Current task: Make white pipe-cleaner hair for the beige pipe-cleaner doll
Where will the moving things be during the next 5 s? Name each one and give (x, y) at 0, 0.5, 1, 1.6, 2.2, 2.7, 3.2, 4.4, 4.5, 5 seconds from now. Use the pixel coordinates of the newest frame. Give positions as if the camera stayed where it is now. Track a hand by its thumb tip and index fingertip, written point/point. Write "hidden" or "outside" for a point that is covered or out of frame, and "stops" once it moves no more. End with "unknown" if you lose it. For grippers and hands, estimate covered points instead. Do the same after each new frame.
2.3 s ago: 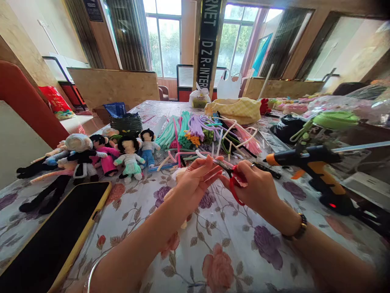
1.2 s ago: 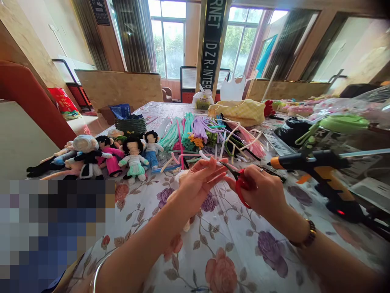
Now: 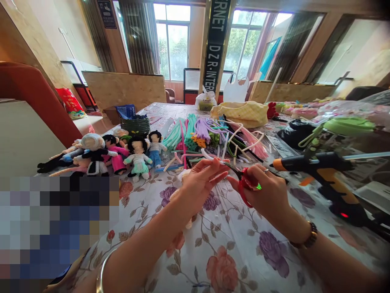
red-handled scissors: (241, 178) (241, 180) (246, 177) (243, 172) stops
right hand: (231, 177)/(247, 182) (231, 178)/(247, 183) (233, 176)/(248, 178) (240, 171)/(247, 173) stops

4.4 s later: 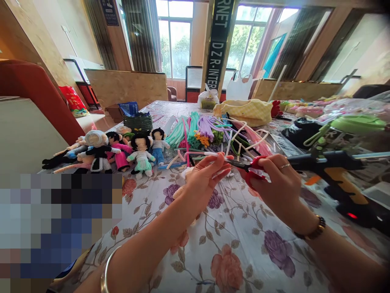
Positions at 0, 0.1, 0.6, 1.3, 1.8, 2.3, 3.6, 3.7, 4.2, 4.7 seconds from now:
red-handled scissors: (250, 168) (250, 169) (248, 170) (249, 171) (248, 170) (247, 172) (248, 173) (248, 172) (240, 179) (226, 193)
short white pipe cleaner: (212, 155) (212, 155) (212, 154) (212, 154) (211, 154) (211, 154) (210, 154) (210, 154) (195, 144) (209, 142)
left hand: (224, 155)/(221, 159) (225, 155)/(222, 159) (224, 154)/(222, 159) (224, 154)/(220, 159) (225, 155)/(220, 159) (225, 155)/(220, 161) (223, 156)/(222, 157) (222, 154)/(223, 156) (203, 142)/(202, 147) (221, 148)/(216, 150)
right hand: (247, 168)/(253, 170) (247, 168)/(254, 171) (245, 168)/(255, 171) (247, 170)/(255, 171) (246, 170)/(255, 171) (243, 170)/(254, 173) (242, 170)/(254, 173) (239, 170)/(253, 172) (229, 181)/(245, 181) (231, 196)/(226, 196)

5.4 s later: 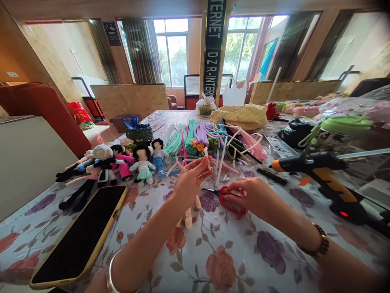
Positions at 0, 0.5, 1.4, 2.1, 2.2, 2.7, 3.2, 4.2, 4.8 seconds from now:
short white pipe cleaner: (207, 157) (233, 172) (236, 173) (235, 174) (235, 174) (236, 173) (236, 173) (245, 162) (248, 159)
beige pipe-cleaner doll: (191, 203) (191, 203) (191, 203) (191, 203) (191, 203) (191, 203) (191, 203) (189, 192) (201, 178)
left hand: (210, 157)/(212, 160) (235, 179)/(235, 185) (230, 173)/(232, 186) (231, 174)/(230, 184) (233, 175)/(230, 184) (233, 173)/(230, 183) (233, 175)/(229, 181) (196, 175)/(188, 168) (207, 177)/(200, 157)
right hand: (227, 195)/(228, 198) (232, 175)/(226, 179) (243, 166)/(242, 169) (242, 167)/(241, 172) (242, 167)/(241, 173) (245, 164)/(242, 169) (246, 160)/(242, 168) (248, 159)/(245, 163) (250, 161)/(241, 164)

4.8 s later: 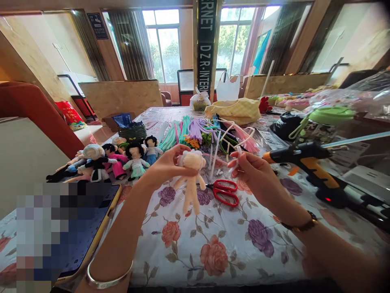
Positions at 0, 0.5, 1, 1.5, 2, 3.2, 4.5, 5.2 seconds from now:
short white pipe cleaner: (238, 152) (231, 157) (228, 159) (225, 163) (222, 163) (216, 166) (219, 173) (220, 167)
beige pipe-cleaner doll: (192, 173) (205, 159) (219, 162) (218, 160) (220, 162) (217, 164) (224, 178) (217, 164)
left hand: (199, 172)/(192, 153) (217, 164)/(195, 144) (215, 162)/(212, 140) (220, 168)/(213, 148) (224, 175)/(218, 151) (209, 159)/(202, 158) (213, 167)/(210, 165) (220, 167)/(210, 162)
right hand: (239, 154)/(231, 158) (231, 160)/(226, 165) (230, 160)/(227, 161) (228, 165)/(229, 168) (228, 166)/(229, 170) (227, 167)/(226, 168) (226, 180)/(225, 177) (225, 170)/(226, 171)

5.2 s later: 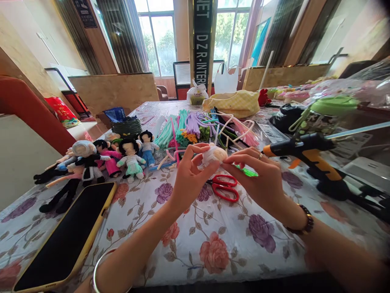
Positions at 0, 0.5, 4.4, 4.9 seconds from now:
short white pipe cleaner: (219, 161) (219, 161) (218, 183) (218, 183)
beige pipe-cleaner doll: (216, 158) (216, 158) (197, 144) (196, 144)
left hand: (219, 161)/(209, 156) (220, 162)/(211, 158) (188, 158)/(188, 142) (188, 157)/(187, 144)

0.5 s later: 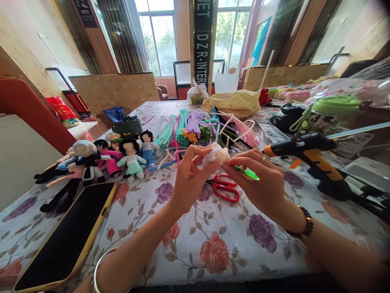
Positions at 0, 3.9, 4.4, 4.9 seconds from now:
short white pipe cleaner: (219, 161) (218, 183) stops
beige pipe-cleaner doll: (217, 158) (198, 143) stops
black and orange glue gun: (308, 150) hidden hidden (259, 154)
left hand: (221, 161)/(212, 157) (188, 157)/(188, 141) (189, 157)/(187, 144) (191, 153)/(188, 138)

